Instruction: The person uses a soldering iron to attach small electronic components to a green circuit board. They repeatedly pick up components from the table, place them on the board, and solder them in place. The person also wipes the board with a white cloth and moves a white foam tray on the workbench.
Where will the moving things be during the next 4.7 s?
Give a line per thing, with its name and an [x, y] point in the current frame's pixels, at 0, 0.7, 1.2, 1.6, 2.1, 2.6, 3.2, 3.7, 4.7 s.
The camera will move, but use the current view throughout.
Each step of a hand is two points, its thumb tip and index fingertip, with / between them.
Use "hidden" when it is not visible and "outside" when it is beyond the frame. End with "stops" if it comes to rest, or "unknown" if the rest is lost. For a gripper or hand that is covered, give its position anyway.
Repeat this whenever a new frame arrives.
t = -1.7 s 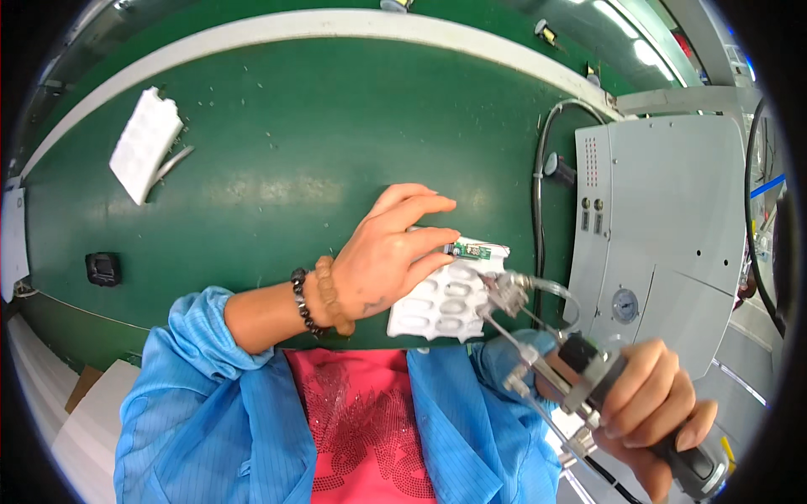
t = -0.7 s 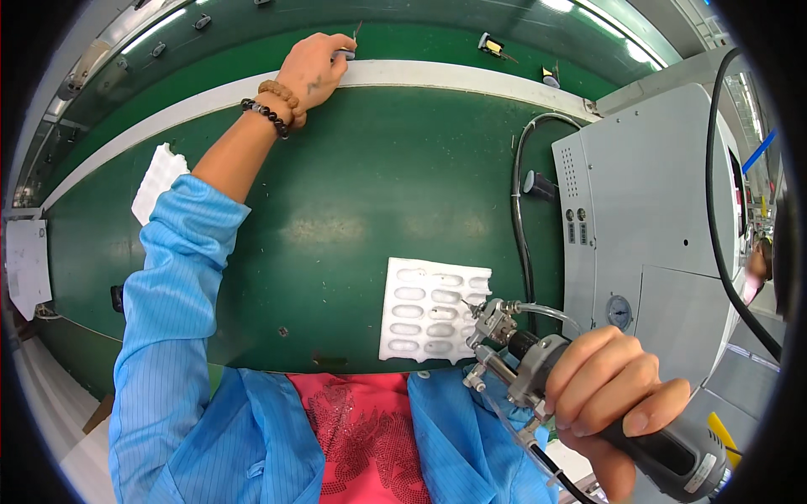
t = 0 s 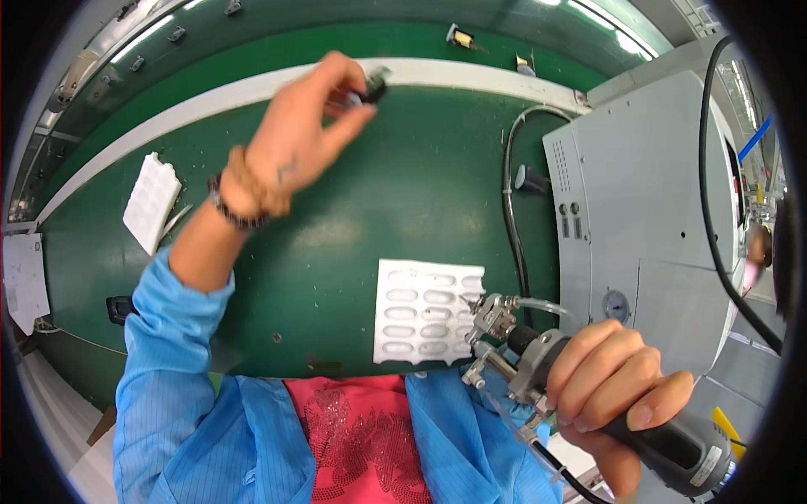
electric screwdriver with feeder tip (soldering tool): [580, 381] [556, 369] [531, 343] [509, 332] [586, 403] [585, 385] [589, 381] [576, 389] [528, 336]
small module with green circuit board: [368, 88] [436, 277] [430, 281] [427, 282] [430, 279] outside hidden hidden hidden
small module with green circuit board: [462, 38] [462, 38] [462, 38] [462, 38] [462, 38] [462, 38] [398, 118] [443, 281] [426, 282]
left hand: [365, 112]/[360, 86] [417, 290]/[426, 266] [417, 296]/[423, 272] [417, 298]/[424, 275] [418, 285]/[420, 261] [360, 36]/[378, 10] [393, 127]/[409, 92] [427, 297]/[444, 272] [419, 296]/[426, 273]
right hand: [604, 481]/[635, 415] outside/[626, 406] [574, 493]/[605, 387] [545, 495]/[569, 366] outside/[664, 449] outside/[636, 428] [613, 494]/[636, 415] [617, 501]/[644, 420] [581, 494]/[600, 363]

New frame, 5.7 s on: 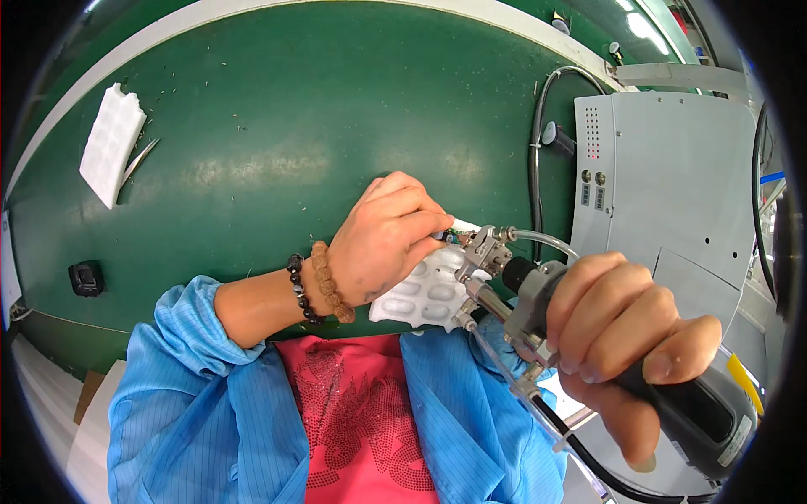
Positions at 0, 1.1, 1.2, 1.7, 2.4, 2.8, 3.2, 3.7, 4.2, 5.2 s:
electric screwdriver with feeder tip (soldering tool): [590, 324] [625, 376] [628, 375] [622, 372] [607, 356] [595, 330] [591, 334] [620, 375] [635, 364] [619, 375]
small module with green circuit board: [448, 236] outside hidden hidden hidden hidden hidden hidden hidden hidden
small module with green circuit board: outside outside outside [490, 155] [458, 241] [448, 238] [450, 242] [419, 84] hidden hidden
small module with green circuit board: [561, 23] [561, 23] [561, 23] [561, 23] [561, 23] [561, 23] [561, 23] [561, 23] [536, 91] [466, 240]
left hand: [434, 248]/[447, 225] outside outside [437, 157]/[458, 130] [433, 251]/[448, 226] [432, 251]/[447, 228] [433, 254]/[448, 229] [380, 105]/[384, 74] outside [434, 248]/[449, 222]
right hand: [611, 480]/[659, 375] [643, 488]/[677, 425] [638, 485]/[677, 420] [631, 482]/[674, 418] [625, 477]/[665, 409] [614, 483]/[667, 383] [606, 492]/[661, 389] [645, 489]/[680, 435] [642, 479]/[676, 410] [620, 489]/[667, 425]

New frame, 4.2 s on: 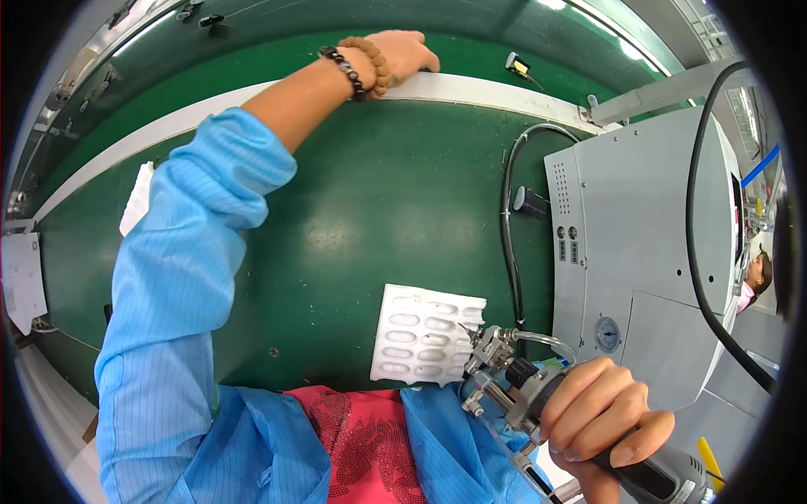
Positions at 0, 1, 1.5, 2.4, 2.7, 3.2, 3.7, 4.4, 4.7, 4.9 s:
electric screwdriver with feeder tip (soldering tool): [577, 413] [560, 425] [554, 418] [496, 381] [524, 394] [565, 423] [571, 403] [555, 421] [536, 404] [519, 390]
small module with green circuit board: [481, 143] [436, 301] [436, 305] [437, 308] [442, 304] [340, 77] hidden hidden hidden hidden
small module with green circuit board: [518, 64] [518, 64] [518, 64] [518, 64] [518, 64] [518, 64] [445, 36] [438, 313] [437, 313] [431, 312]
left hand: [402, 67]/[426, 65] [418, 315]/[427, 292] [420, 315]/[427, 298] [415, 319]/[421, 299] [421, 318]/[425, 298] [346, 98]/[333, 79] [430, 46]/[439, 30] [420, 317]/[432, 296] stops
right hand: outside/[622, 459] outside/[611, 475] outside/[611, 474] outside/[545, 429] outside/[588, 444] outside/[615, 472] outside/[615, 458] outside/[608, 464] outside/[581, 450] outside/[568, 438]

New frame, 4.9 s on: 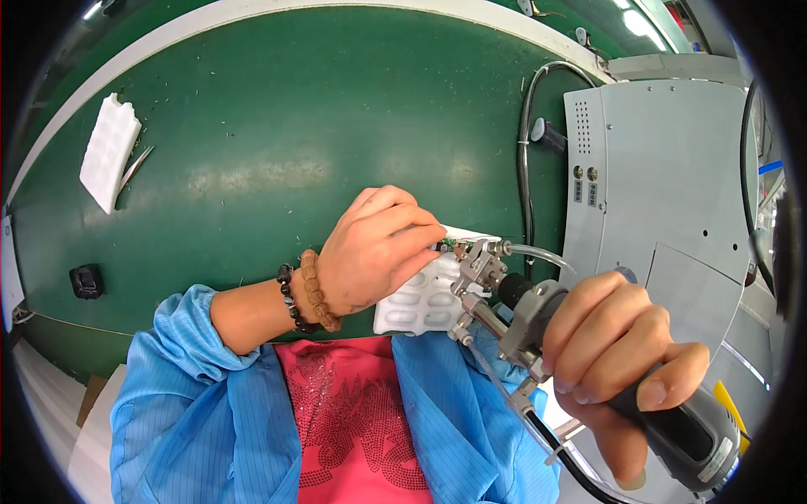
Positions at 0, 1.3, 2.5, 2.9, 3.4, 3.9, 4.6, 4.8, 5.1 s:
electric screwdriver with feeder tip (soldering tool): [583, 343] [625, 380] [612, 382] [602, 354] [583, 323] [611, 388] [635, 367] [636, 362] [623, 359]
small module with green circuit board: [445, 246] outside hidden hidden hidden hidden hidden hidden hidden
small module with green circuit board: [527, 6] [527, 6] [467, 249] [452, 244] [431, 239] [442, 243] outside outside hidden
small module with green circuit board: [583, 37] [583, 37] [583, 37] [583, 37] [583, 37] [583, 37] outside outside [526, 144]
left hand: [427, 257]/[439, 235] outside [433, 252]/[452, 230] [425, 255]/[438, 230] [422, 257]/[431, 234] [426, 254]/[433, 227] outside outside [477, 141]/[503, 120]
right hand: [601, 490]/[651, 399] [636, 497]/[670, 434] [626, 498]/[668, 438] [619, 502]/[675, 410] [607, 499]/[665, 385] outside/[685, 458] [642, 486]/[673, 425] stops

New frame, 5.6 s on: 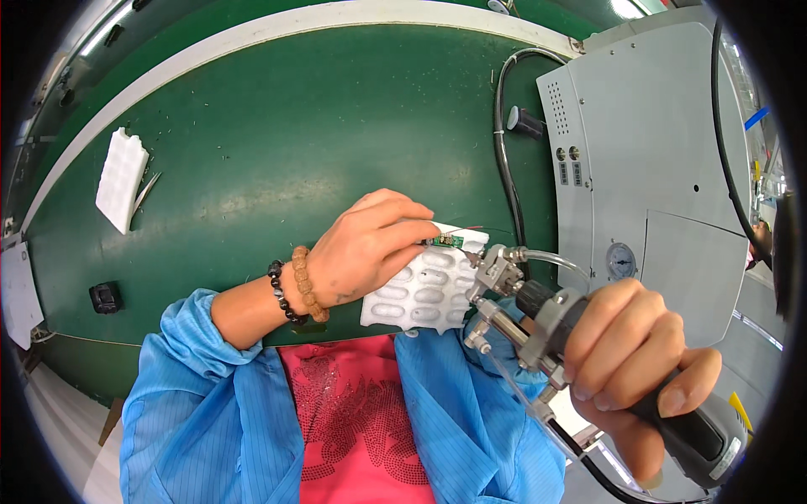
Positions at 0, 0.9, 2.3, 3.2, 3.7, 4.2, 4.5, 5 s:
electric screwdriver with feeder tip (soldering tool): [598, 346] [548, 297] [615, 339] [607, 361] [586, 324] [549, 296] [548, 292] [605, 365]
small module with green circuit board: [440, 241] [419, 234] outside hidden hidden hidden hidden hidden
small module with green circuit board: [499, 6] hidden hidden [446, 216] [441, 241] [433, 243] [437, 243] [418, 153]
left hand: [418, 251]/[432, 231] [420, 255]/[423, 228] [412, 4]/outside [423, 225]/[442, 183] [423, 253]/[438, 224] [420, 257]/[432, 227] [425, 256]/[436, 230] [382, 164]/[385, 131]
right hand: [624, 491]/[670, 404] [596, 476]/[643, 349] [631, 462]/[662, 394] [637, 477]/[669, 418] [611, 480]/[658, 377] [593, 472]/[634, 341] [580, 466]/[630, 338] [643, 492]/[669, 429]

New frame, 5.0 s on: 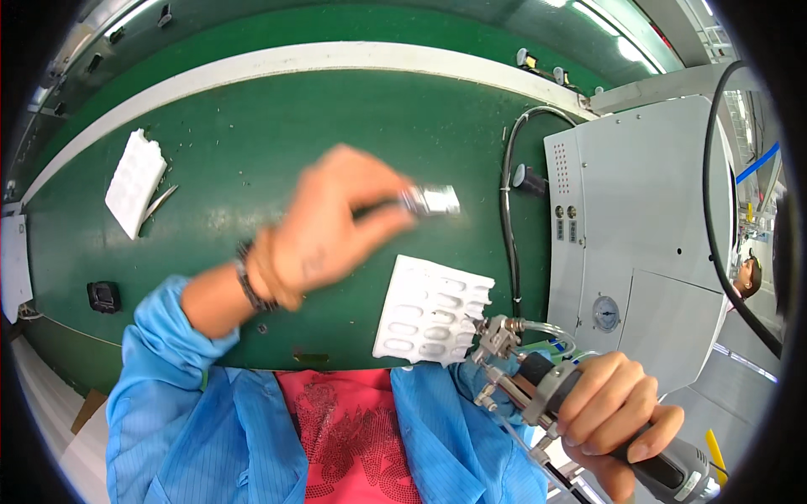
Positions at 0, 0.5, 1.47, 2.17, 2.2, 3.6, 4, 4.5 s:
electric screwdriver with feeder tip (soldering tool): [583, 403] [592, 374] [589, 391] [551, 346] [550, 345] [590, 383] [594, 367] [587, 380]
small module with green circuit board: [426, 202] outside hidden hidden hidden hidden hidden hidden
small module with green circuit board: [526, 58] [514, 51] [448, 289] [439, 280] [438, 280] hidden outside outside
small module with green circuit board: [561, 76] [561, 76] [561, 76] [561, 76] [561, 76] [561, 76] [484, 41] [457, 260]
left hand: [395, 213]/[401, 183] [494, 58]/[510, 45] [423, 295]/[437, 270] [425, 292]/[435, 270] [425, 292]/[435, 269] [397, 21]/outside [477, 46]/[481, 36] [444, 271]/[464, 245]
right hand: outside/[637, 455] [622, 486]/[640, 428] [613, 491]/[646, 427] [583, 470]/[614, 384] [583, 469]/[613, 381] [609, 496]/[640, 429] [618, 481]/[646, 416] [613, 469]/[639, 422]

